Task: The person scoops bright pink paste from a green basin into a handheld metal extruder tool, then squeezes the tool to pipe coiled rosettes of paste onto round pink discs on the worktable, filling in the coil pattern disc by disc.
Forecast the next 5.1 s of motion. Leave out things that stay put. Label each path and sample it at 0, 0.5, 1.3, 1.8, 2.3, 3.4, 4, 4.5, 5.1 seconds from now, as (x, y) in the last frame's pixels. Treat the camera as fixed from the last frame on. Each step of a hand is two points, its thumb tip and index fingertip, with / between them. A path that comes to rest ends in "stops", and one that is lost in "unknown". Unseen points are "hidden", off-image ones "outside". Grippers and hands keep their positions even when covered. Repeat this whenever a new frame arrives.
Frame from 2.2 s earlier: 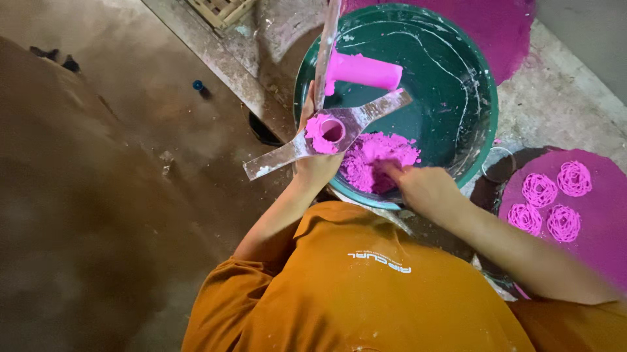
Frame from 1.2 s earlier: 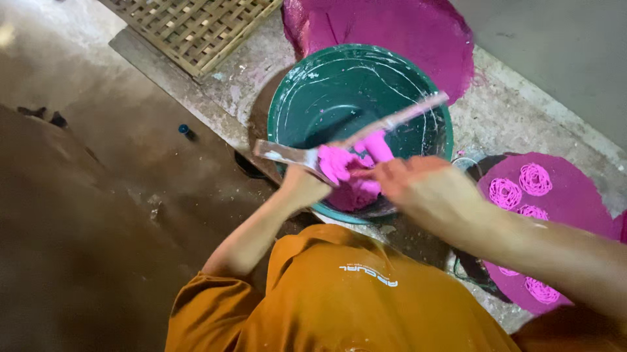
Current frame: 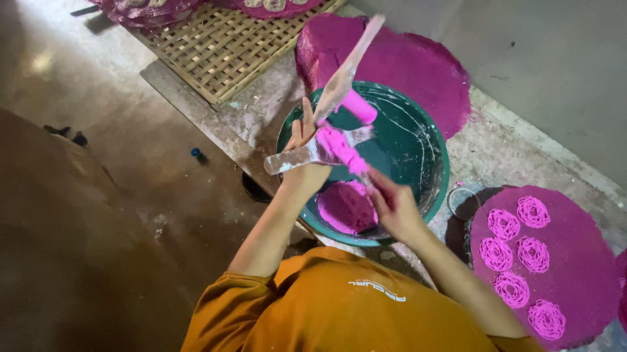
handheld paste extruder press: (328, 132) (346, 167) (334, 169) (323, 151) (287, 123) (509, 339) outside outside outside
flat wooden spatula: (348, 156) (358, 178) (351, 187) (364, 171) (337, 185) (369, 231) stops
round pink mesh disc: (544, 264) (544, 264) (544, 264) (544, 264) (544, 264) (544, 264) (543, 279) (537, 270) (588, 303)
left hand: (338, 146)/(319, 111) (351, 183)/(361, 153) (333, 182)/(341, 166) (328, 170)/(318, 138) (296, 143)/(280, 119) outside/(498, 339) (462, 287)/(454, 251) (489, 207)/(507, 199) (591, 227)/(598, 217)
right hand: (371, 190)/(369, 167) (374, 191)/(376, 182) (381, 196)/(374, 183) (396, 190)/(388, 177) (368, 210)/(361, 192) outside/(581, 342) outside outside outside

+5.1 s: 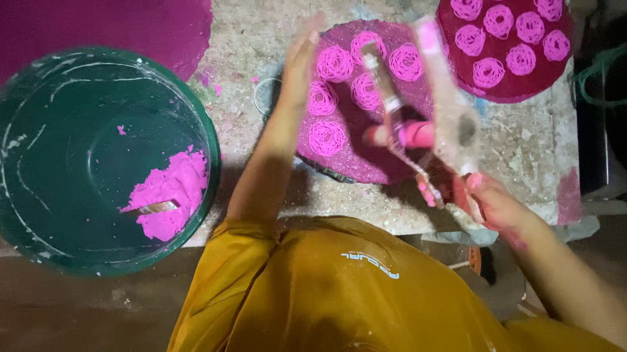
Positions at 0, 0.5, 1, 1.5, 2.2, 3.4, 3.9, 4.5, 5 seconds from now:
handheld paste extruder press: (426, 132) (419, 144) (411, 136) (411, 131) (426, 117) (413, 105) (427, 100) (449, 132) (428, 145)
left hand: (321, 27)/(332, 5) (345, 89)/(362, 68) (327, 77)/(341, 75) (334, 65)/(345, 68) (353, 148)/(359, 119) (339, 27)/(358, 42) (380, 44)/(407, 74) (373, 107)/(386, 82) (355, 63)/(375, 92)
right hand: (471, 176)/(423, 165) (468, 165)/(429, 179) (446, 162)/(438, 196) (445, 155)/(441, 186) (453, 149)/(434, 165) (445, 125)/(440, 161) (458, 124)/(453, 153) (483, 159)/(458, 189) (462, 168)/(459, 191)

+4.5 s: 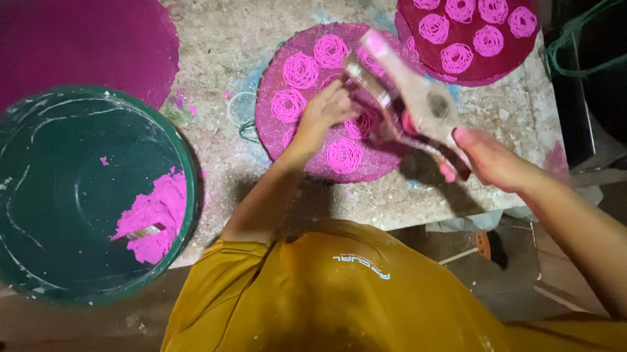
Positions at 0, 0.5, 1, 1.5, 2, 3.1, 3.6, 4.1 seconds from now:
handheld paste extruder press: (423, 110) (403, 125) (410, 121) (424, 110) (448, 95) (423, 68) (430, 55) (497, 127)
left hand: (343, 94)/(354, 69) (319, 54)/(342, 79) (323, 52)/(347, 77) (392, 74)/(408, 98) (394, 111)/(389, 87) (347, 7)/(366, 27) (392, 21)/(418, 57) (265, 104)/(263, 84)
right hand: (459, 131)/(441, 165) (440, 142)/(443, 167) (442, 138)/(443, 163) (460, 128)/(468, 152) (478, 117)/(470, 140) (453, 81)/(456, 101) (459, 73)/(456, 88) (499, 164)/(494, 171)

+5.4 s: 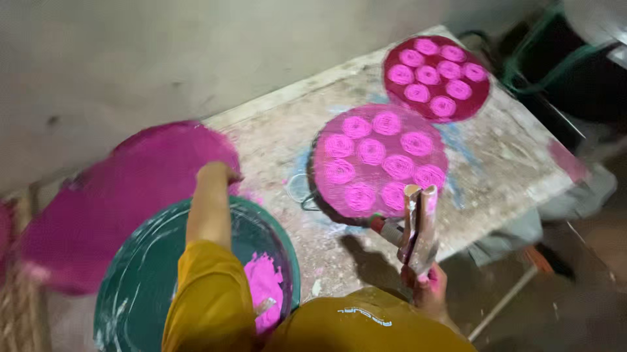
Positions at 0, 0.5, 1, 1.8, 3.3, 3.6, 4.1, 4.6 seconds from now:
handheld paste extruder press: (417, 235) (529, 263) (586, 251) (564, 157) (408, 278) (342, 329) (241, 281) (161, 300)
round pink mesh disc: (171, 174) (178, 174) (190, 155) (230, 129) (365, 130) stops
left hand: (247, 178)/(232, 179) (243, 181)/(227, 184) (196, 149)/(179, 143) (231, 86)/(220, 98) (398, 259)/(391, 215) (333, 339)/(335, 303) (237, 325)/(245, 305) (186, 295)/(150, 300)
right hand: (426, 275)/(408, 256) (519, 303)/(497, 280) (572, 292)/(546, 264) (568, 191)/(532, 182) (436, 247)/(407, 214) (366, 301)/(365, 277) (238, 231)/(224, 237) (199, 259)/(182, 249)

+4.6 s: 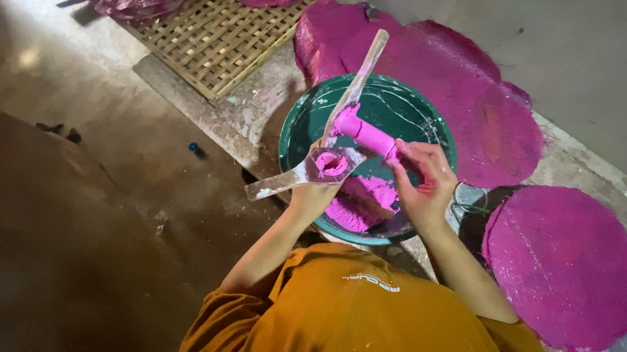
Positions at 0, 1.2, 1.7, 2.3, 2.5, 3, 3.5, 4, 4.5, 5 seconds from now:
handheld paste extruder press: (338, 147) (317, 160) (316, 167) (319, 164) (332, 168) (350, 174) (335, 137) (334, 144) (309, 141) (423, 201)
flat wooden spatula: (367, 203) (345, 194) (355, 184) (383, 230) (382, 194) (366, 194) (356, 185) (374, 173) (358, 169) (354, 189)
left hand: (348, 164)/(335, 139) (331, 167)/(308, 135) (328, 176)/(312, 150) (330, 171)/(312, 141) (341, 180)/(330, 151) (352, 194)/(354, 170) (348, 152)/(344, 123) (341, 156)/(317, 119) (310, 160)/(305, 139) (384, 236)/(398, 221)
right hand: (391, 162)/(400, 144) (377, 201)/(372, 190) (369, 188)/(371, 185) (403, 240)/(393, 227) (425, 212)/(413, 203) (401, 210)/(388, 193) (392, 207)/(385, 184) (403, 188)/(396, 177) (408, 201)/(399, 186) (514, 189)/(448, 139)

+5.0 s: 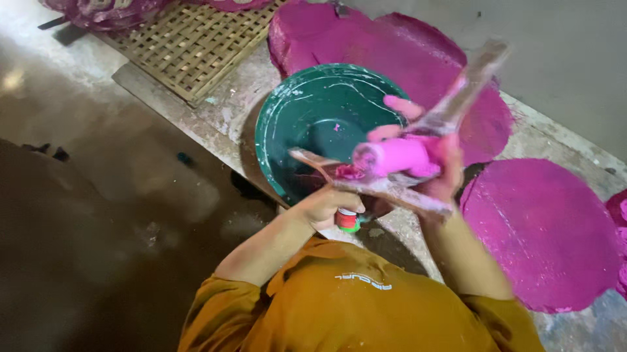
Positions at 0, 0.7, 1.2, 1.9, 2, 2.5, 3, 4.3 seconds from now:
handheld paste extruder press: (392, 168) (436, 246) (557, 267) (537, 248) (543, 254) (556, 250) (551, 243) (527, 199)
flat wooden spatula: (332, 171) (328, 196) stops
left hand: (361, 209)/(374, 194) (431, 261)/(442, 251) (544, 281)/(566, 231) (491, 163)/(499, 177) (495, 167)/(503, 182) (508, 164)/(517, 179) (494, 198)/(503, 223) (474, 122)/(489, 145)
right hand: (465, 138)/(406, 104) (466, 278)/(498, 255) outside/(539, 291) (567, 279)/(543, 311) (577, 284)/(553, 318) (580, 279)/(571, 315) (584, 274)/(565, 293) (558, 220)/(542, 245)

